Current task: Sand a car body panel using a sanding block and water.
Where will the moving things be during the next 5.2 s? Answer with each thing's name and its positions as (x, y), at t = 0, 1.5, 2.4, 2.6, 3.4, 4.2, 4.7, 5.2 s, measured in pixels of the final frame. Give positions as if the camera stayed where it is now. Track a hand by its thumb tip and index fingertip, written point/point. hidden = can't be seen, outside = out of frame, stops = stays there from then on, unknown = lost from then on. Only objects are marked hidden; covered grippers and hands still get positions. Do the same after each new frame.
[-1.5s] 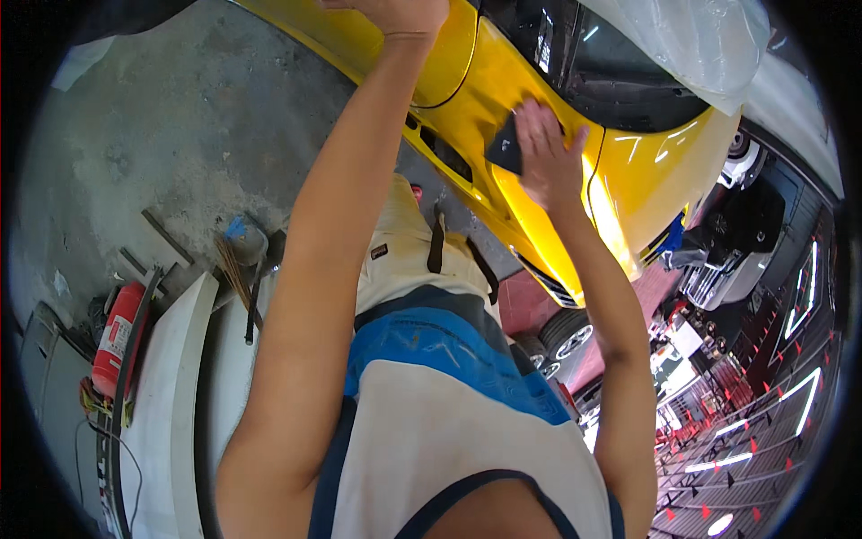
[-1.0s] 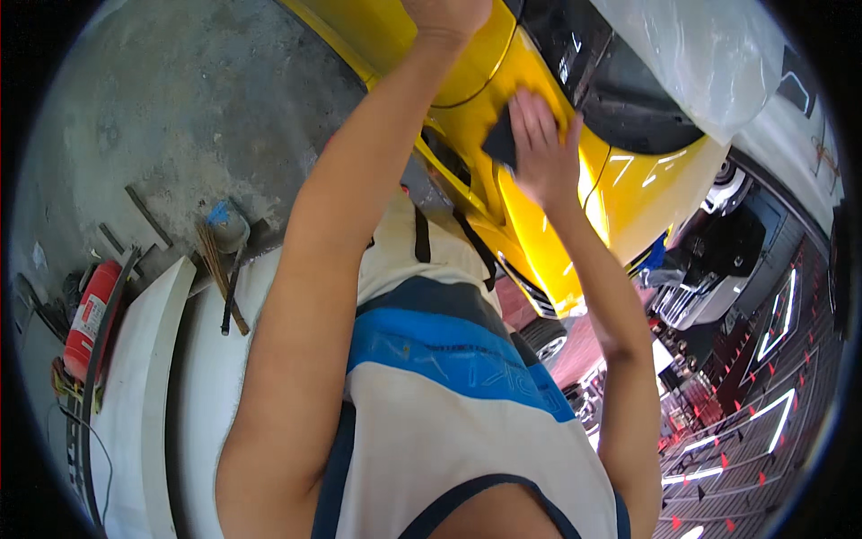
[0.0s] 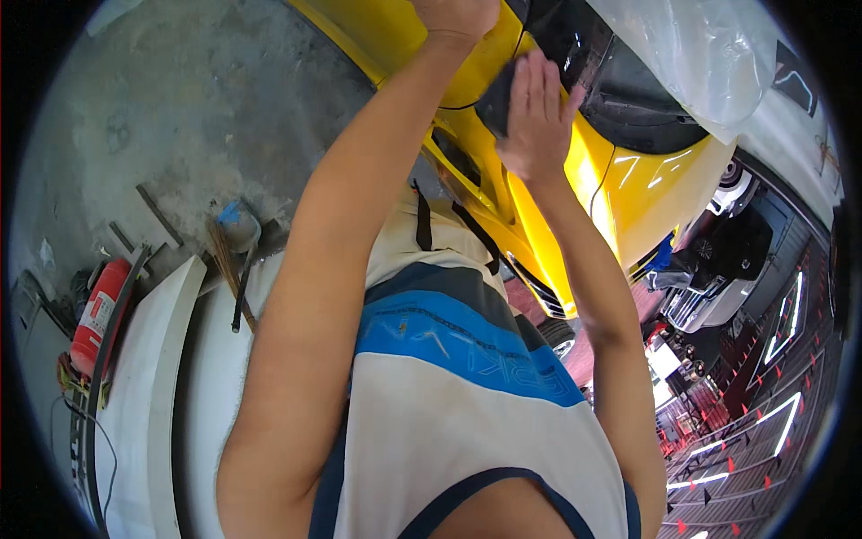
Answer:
black sanding block wrapped in sandpaper: (502, 102) (509, 131) (498, 104) (513, 128) (519, 118) (493, 208) (497, 151) (525, 137)
left hand: outside outside outside outside outside (481, 213)/(499, 188) (499, 158)/(497, 120) (535, 170)/(522, 111)
right hand: (505, 126)/(521, 66) (508, 143)/(524, 97) (506, 128)/(515, 69) (515, 136)/(515, 82) (531, 129)/(524, 76) (513, 212)/(496, 200) (600, 136)/(607, 129) (598, 142)/(607, 135)

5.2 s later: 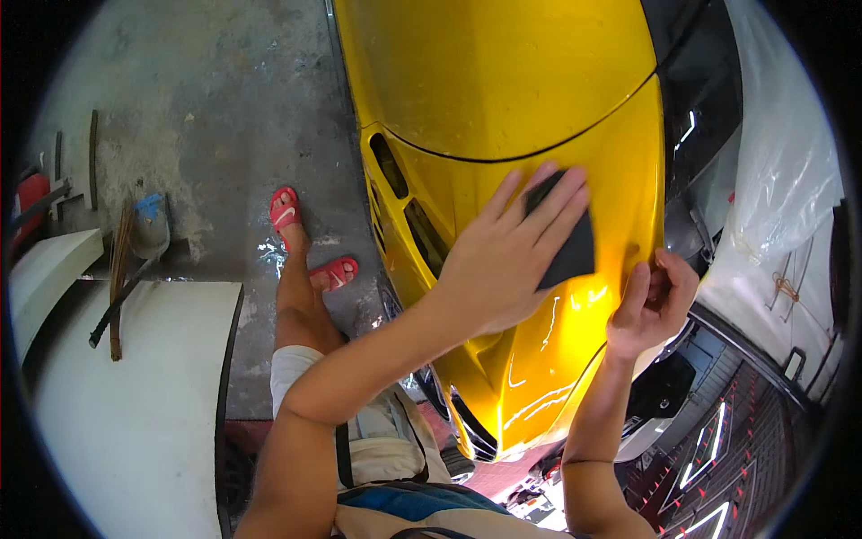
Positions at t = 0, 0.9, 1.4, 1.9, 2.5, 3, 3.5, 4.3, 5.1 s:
black sanding block wrapped in sandpaper: (560, 236) (538, 237) (541, 197) (529, 201) (543, 190) (534, 217) (573, 172) (598, 166) (589, 264)
left hand: (554, 286)/(574, 197) (544, 285)/(559, 192) (531, 254)/(566, 166) (526, 248)/(551, 167) (542, 236)/(571, 151) (535, 261)/(560, 182) (566, 221)/(606, 130) (593, 203)/(629, 119) (585, 297)/(599, 218)
right hand: (646, 264)/(659, 257) (638, 269)/(656, 258) (633, 262)/(651, 250) (627, 257)/(648, 242) (626, 259)/(646, 244) (628, 259)/(647, 246) (623, 264)/(642, 252) (623, 264)/(642, 251) (667, 308)/(650, 269)

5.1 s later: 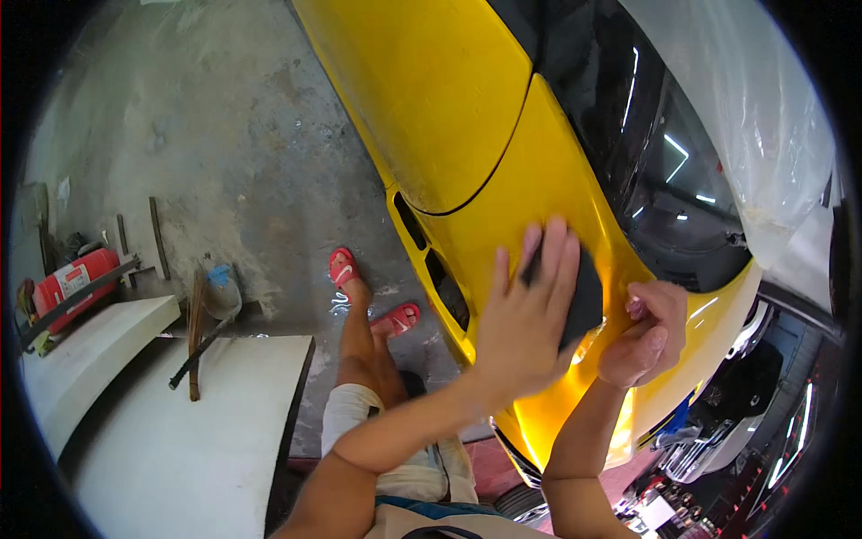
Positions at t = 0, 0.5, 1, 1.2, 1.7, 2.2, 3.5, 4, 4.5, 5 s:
black sanding block wrapped in sandpaper: (568, 286) (580, 181) (541, 262) (563, 202) (483, 275) (495, 256) (522, 254) (542, 215) (543, 299) (526, 471)
left hand: (576, 319)/(565, 236) (607, 236)/(562, 130) (563, 289)/(545, 200) (577, 260)/(563, 154) (490, 307)/(501, 237) (491, 298)/(508, 220) (530, 298)/(524, 205) (554, 264)/(541, 166) (560, 327)/(557, 249) (526, 469)/(525, 457)
right hand: (653, 324)/(640, 278) (656, 310)/(627, 301) (661, 306)/(634, 300) (663, 307)/(633, 297) (683, 303)/(651, 288) (682, 313)/(650, 295) (650, 317)/(629, 304) (628, 323)/(615, 309) (630, 321)/(619, 301) (522, 503)/(525, 442)

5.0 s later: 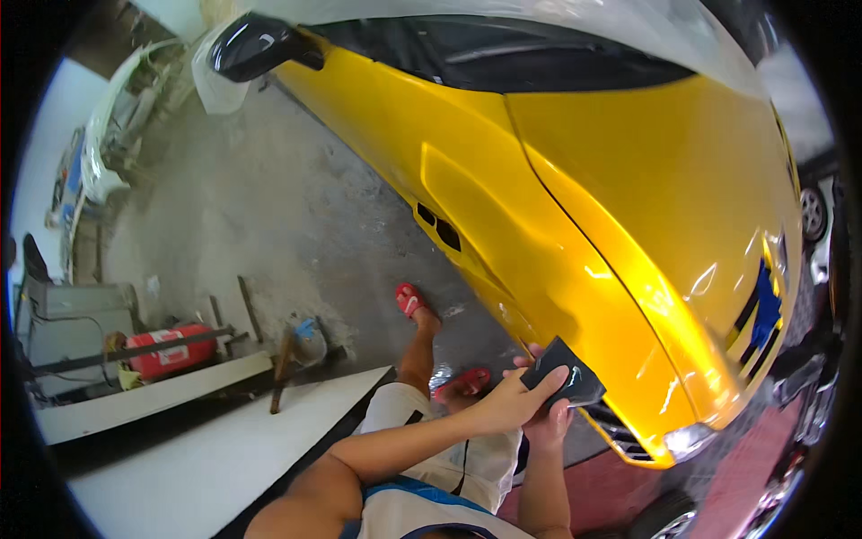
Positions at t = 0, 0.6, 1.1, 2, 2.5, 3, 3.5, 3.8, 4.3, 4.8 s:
black sanding block wrapped in sandpaper: (566, 376) (483, 463) (461, 421) (495, 198) (479, 154) (496, 152) (471, 148) (476, 123) (513, 180) (451, 106)
left hand: (557, 365)/(564, 365) (502, 452)/(496, 449) (471, 407)/(466, 403) (492, 186)/(466, 152) (389, 251)/(396, 252) (386, 324)/(393, 329) (392, 358)/(396, 358) (390, 360)/(396, 360) (382, 351)/(388, 353) (384, 360)/(390, 362)
right hand: (565, 412)/(557, 346) (482, 465)/(481, 460) (476, 416)/(469, 410) (485, 220)/(491, 197) (493, 162)/(456, 138) (511, 159)/(461, 128) (482, 159)/(444, 125) (492, 142)/(455, 109) (526, 187)/(473, 145) (474, 134)/(430, 89)

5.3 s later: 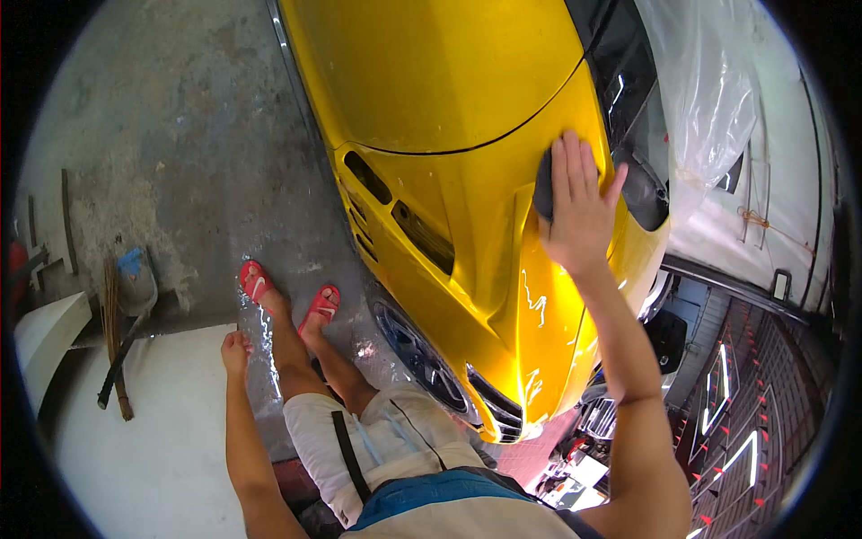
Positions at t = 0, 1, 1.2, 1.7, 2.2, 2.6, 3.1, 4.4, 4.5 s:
black sanding block wrapped in sandpaper: (556, 185) (561, 111) (562, 265) (548, 217) (571, 175) (572, 156) (554, 164) (559, 234) (559, 241)
left hand: (234, 329)/(241, 333) (240, 335)/(245, 337) (238, 335)/(243, 336) (250, 328)/(254, 332) (254, 337)/(256, 341) stops
right hand: (540, 198)/(559, 134) (540, 141)/(580, 81) (550, 260)/(571, 209) (554, 243)/(548, 189) (568, 190)/(528, 144) (580, 192)/(528, 150) (573, 182)/(526, 136) (545, 218)/(569, 168) (543, 246)/(567, 199)

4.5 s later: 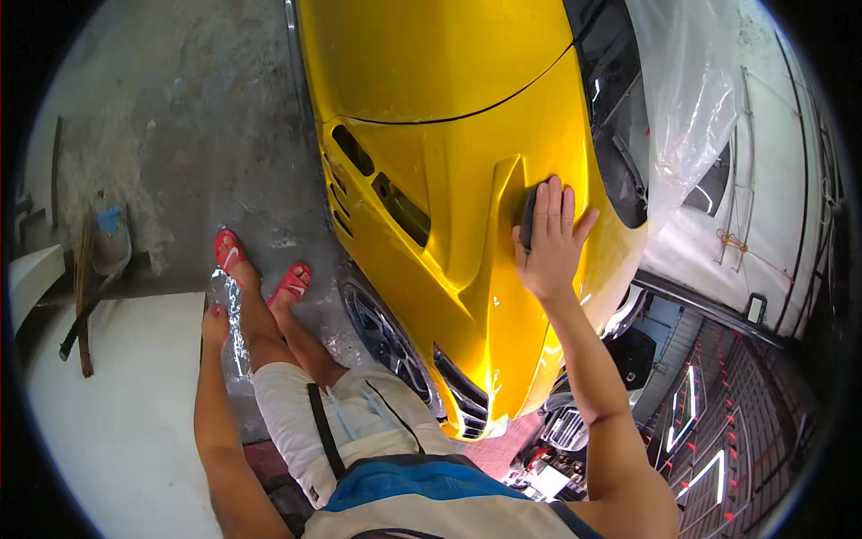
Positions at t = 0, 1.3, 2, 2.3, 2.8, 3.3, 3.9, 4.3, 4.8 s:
black sanding block wrapped in sandpaper: (536, 220) (553, 158) (533, 245) (548, 216) (529, 261) (493, 239) (469, 319) (454, 293) (427, 228)
left hand: (221, 307)/(223, 310) (227, 299)/(229, 306) (191, 286)/(193, 290) (186, 287)/(189, 289) (189, 287)/(191, 291) (183, 281)/(183, 287) (202, 285)/(206, 290) (213, 272)/(216, 274) (368, 192)/(361, 189)
right hand: (520, 225)/(547, 179) (528, 184)/(578, 143) (500, 237)/(561, 231) (521, 209)/(577, 211) (494, 256)/(549, 250) (461, 254)/(511, 210) (448, 325)/(483, 274) (438, 311)/(475, 257) (416, 246)/(456, 203)

